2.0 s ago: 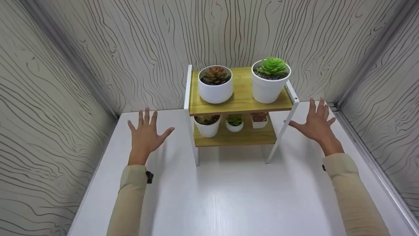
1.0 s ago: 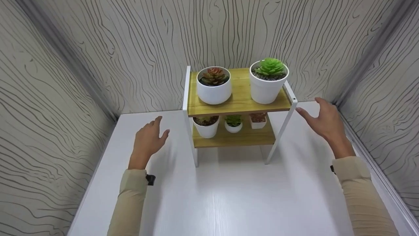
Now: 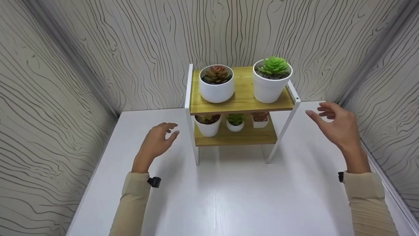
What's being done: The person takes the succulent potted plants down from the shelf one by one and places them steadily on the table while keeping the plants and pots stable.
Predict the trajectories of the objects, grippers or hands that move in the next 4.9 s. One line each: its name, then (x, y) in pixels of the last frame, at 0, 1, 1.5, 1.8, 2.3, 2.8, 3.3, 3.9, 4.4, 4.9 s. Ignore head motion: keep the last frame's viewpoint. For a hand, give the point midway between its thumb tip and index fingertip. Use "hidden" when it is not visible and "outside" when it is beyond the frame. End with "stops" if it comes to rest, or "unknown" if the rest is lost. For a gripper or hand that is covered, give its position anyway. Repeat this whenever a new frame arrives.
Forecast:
left hand: (184, 135) (192, 130) (193, 129) stops
right hand: (318, 115) (319, 116) (313, 113) (303, 109) (292, 101) (286, 93) (278, 88) (277, 83) (277, 80) (275, 79)

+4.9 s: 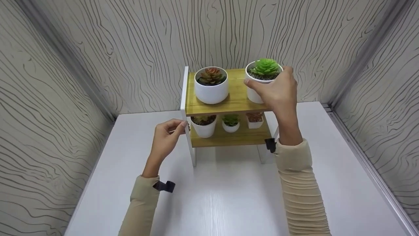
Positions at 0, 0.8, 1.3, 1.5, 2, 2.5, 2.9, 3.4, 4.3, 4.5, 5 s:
green succulent in tapered white pot: (263, 79) (263, 80) (265, 80) (266, 80) (276, 89) (283, 102) (285, 111) (287, 120) (287, 130) (286, 132) (283, 142)
right hand: (268, 80) (267, 81) (268, 81) (271, 82) (279, 92) (288, 104) (289, 114) (289, 124) (291, 134) (290, 137) (286, 147)

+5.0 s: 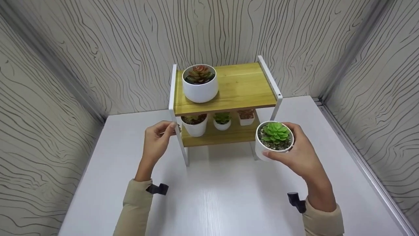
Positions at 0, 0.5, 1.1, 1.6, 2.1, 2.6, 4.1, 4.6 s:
green succulent in tapered white pot: (274, 139) (273, 144) (281, 150) (288, 150) (293, 145) (295, 138) (293, 129) (292, 129)
right hand: (278, 143) (277, 149) (284, 156) (290, 155) (297, 149) (300, 143) (299, 133) (298, 133)

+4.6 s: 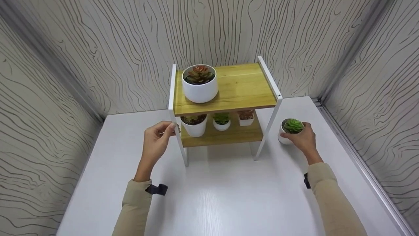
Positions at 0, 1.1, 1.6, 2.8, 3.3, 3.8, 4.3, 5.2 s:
right hand: (297, 134) (298, 134) (297, 134) (305, 136) (305, 142) (303, 143) (294, 144) (285, 133)

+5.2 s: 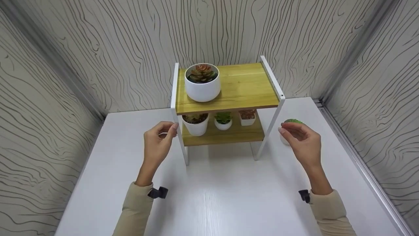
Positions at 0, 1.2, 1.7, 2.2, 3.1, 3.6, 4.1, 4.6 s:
left hand: (182, 131) (186, 117) (191, 96) (202, 87) (205, 81) (204, 81) (208, 82) (210, 82)
right hand: (286, 133) (280, 126) (279, 124) (277, 124) stops

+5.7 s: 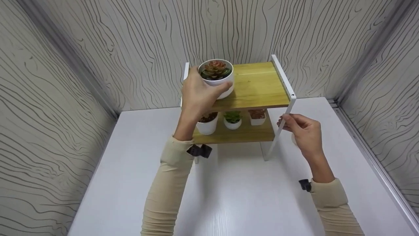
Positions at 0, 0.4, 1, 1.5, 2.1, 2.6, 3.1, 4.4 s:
reddish succulent in round white pot: (216, 79) (218, 80) (220, 84) (222, 92) (224, 101) (223, 111) (224, 121) (213, 145)
left hand: (222, 81) (222, 82) (227, 87) (228, 93) (231, 104) (230, 113) (231, 124) (219, 148)

